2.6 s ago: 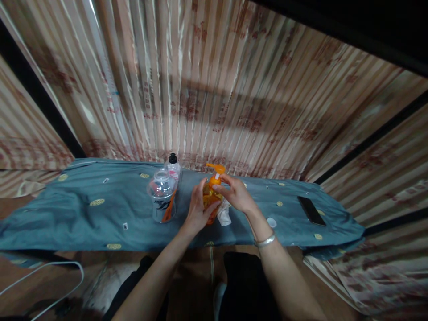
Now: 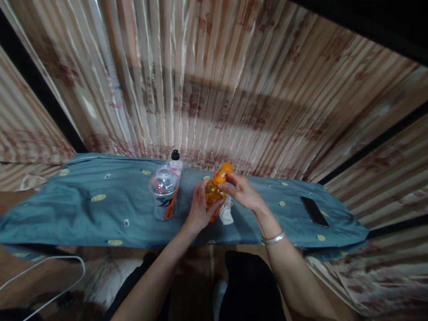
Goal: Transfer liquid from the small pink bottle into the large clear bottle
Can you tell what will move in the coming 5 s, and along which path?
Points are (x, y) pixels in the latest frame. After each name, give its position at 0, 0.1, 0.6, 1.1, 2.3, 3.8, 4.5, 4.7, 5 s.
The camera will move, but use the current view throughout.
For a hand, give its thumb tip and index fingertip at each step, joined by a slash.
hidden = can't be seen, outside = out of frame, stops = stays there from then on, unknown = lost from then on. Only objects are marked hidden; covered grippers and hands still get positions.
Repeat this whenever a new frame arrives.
right hand: (215, 185)/(213, 180) (215, 185)/(212, 181) (215, 186)/(211, 181) (214, 185)/(214, 178) (211, 185)/(218, 177) (209, 185)/(217, 172) (212, 184)/(217, 180) stops

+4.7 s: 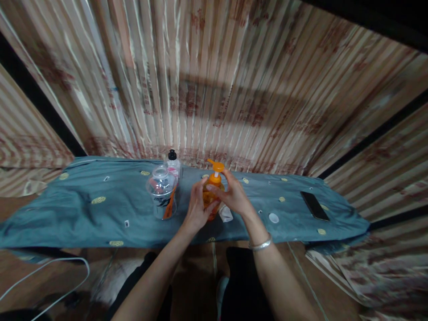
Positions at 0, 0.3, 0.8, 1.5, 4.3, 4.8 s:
orange soap bottle: (211, 198) (210, 199) (210, 199) (211, 198) (209, 206) (198, 201)
orange pump top: (217, 172) (216, 172) (215, 172) (215, 173) (215, 181) (196, 162)
white tissue: (225, 213) (225, 213) (225, 213) (225, 213) hidden (212, 232)
left hand: (216, 200)/(206, 179) (214, 200)/(205, 179) (213, 200)/(203, 179) (212, 202)/(203, 182) (217, 220)/(201, 195) (206, 201)/(200, 196)
right hand: (207, 185)/(211, 176) (206, 182)/(213, 176) (207, 181)/(211, 177) (226, 186)/(226, 177) unknown

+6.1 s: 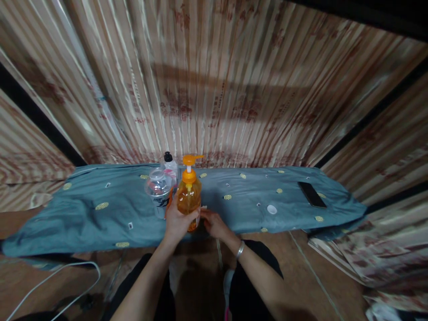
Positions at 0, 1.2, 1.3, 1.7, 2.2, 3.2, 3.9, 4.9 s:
orange soap bottle: (189, 201) (229, 191) (234, 192) (241, 190) (250, 181) (253, 172) (252, 168) (252, 168)
orange pump top: (189, 166) (229, 163) (239, 165) (254, 164) (262, 158) (264, 150) (263, 145) (263, 145)
white tissue: (203, 211) (214, 203) (214, 203) (214, 203) (214, 203) (214, 203) (214, 203) (209, 213)
left hand: (199, 207)/(188, 192) (237, 205)/(224, 186) (242, 207)/(228, 185) (242, 202)/(234, 187) (245, 195)/(240, 188) (244, 201)/(240, 194) (240, 207)/(236, 199) (175, 227)/(175, 220)

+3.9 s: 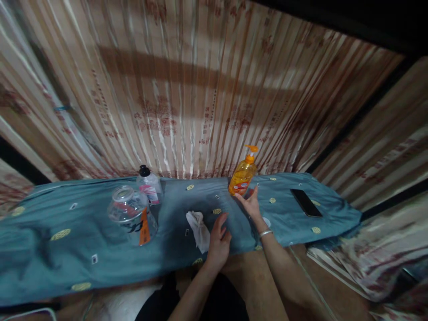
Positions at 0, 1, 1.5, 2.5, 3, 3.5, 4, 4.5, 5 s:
white tissue: (199, 230) (190, 242) (189, 240) (207, 229) stops
small pink-labelled bottle: (150, 188) (150, 188) (150, 188) (150, 188) (163, 187) (171, 237) (187, 229) (189, 226) (192, 227)
black bottle cap: (144, 170) (144, 170) (144, 170) (144, 170) (167, 167) (176, 201) (183, 195) (189, 192) (195, 193)
left hand: (231, 225)/(226, 215) (153, 257)/(153, 246) (161, 253)/(162, 244) (150, 257)/(152, 251) (169, 252)/(170, 245) (187, 251)/(165, 224) (195, 250)/(182, 223) (194, 245)/(182, 222) (196, 246)/(183, 221)
right hand: (237, 196)/(253, 188) (192, 239)/(196, 216) (198, 219)/(206, 225) (169, 202)/(174, 182) (160, 186)/(169, 178) (169, 229)/(181, 216) (186, 200)/(185, 200) (194, 196)/(192, 191) (192, 203)/(194, 190)

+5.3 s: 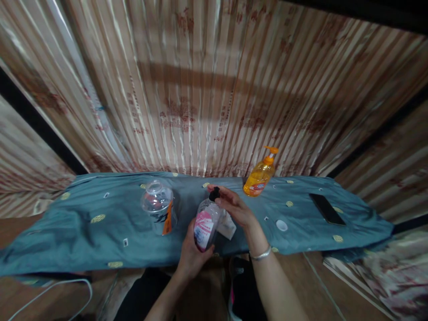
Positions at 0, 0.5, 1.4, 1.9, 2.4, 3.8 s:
small pink-labelled bottle: (207, 224) (204, 227) (204, 226) (205, 228) (201, 232) (223, 205)
black bottle cap: (215, 193) (213, 196) (238, 191) (251, 211) (250, 215) (250, 215)
left hand: (210, 244)/(198, 219) (206, 249)/(196, 223) (205, 249)/(195, 223) (206, 251)/(196, 225) (210, 251)/(191, 224) (166, 217)/(159, 212)
right hand: (213, 201)/(210, 189) (214, 202)/(209, 193) (234, 197)/(235, 194) (248, 215)/(248, 209) (210, 260)/(206, 224) (216, 218)/(220, 210)

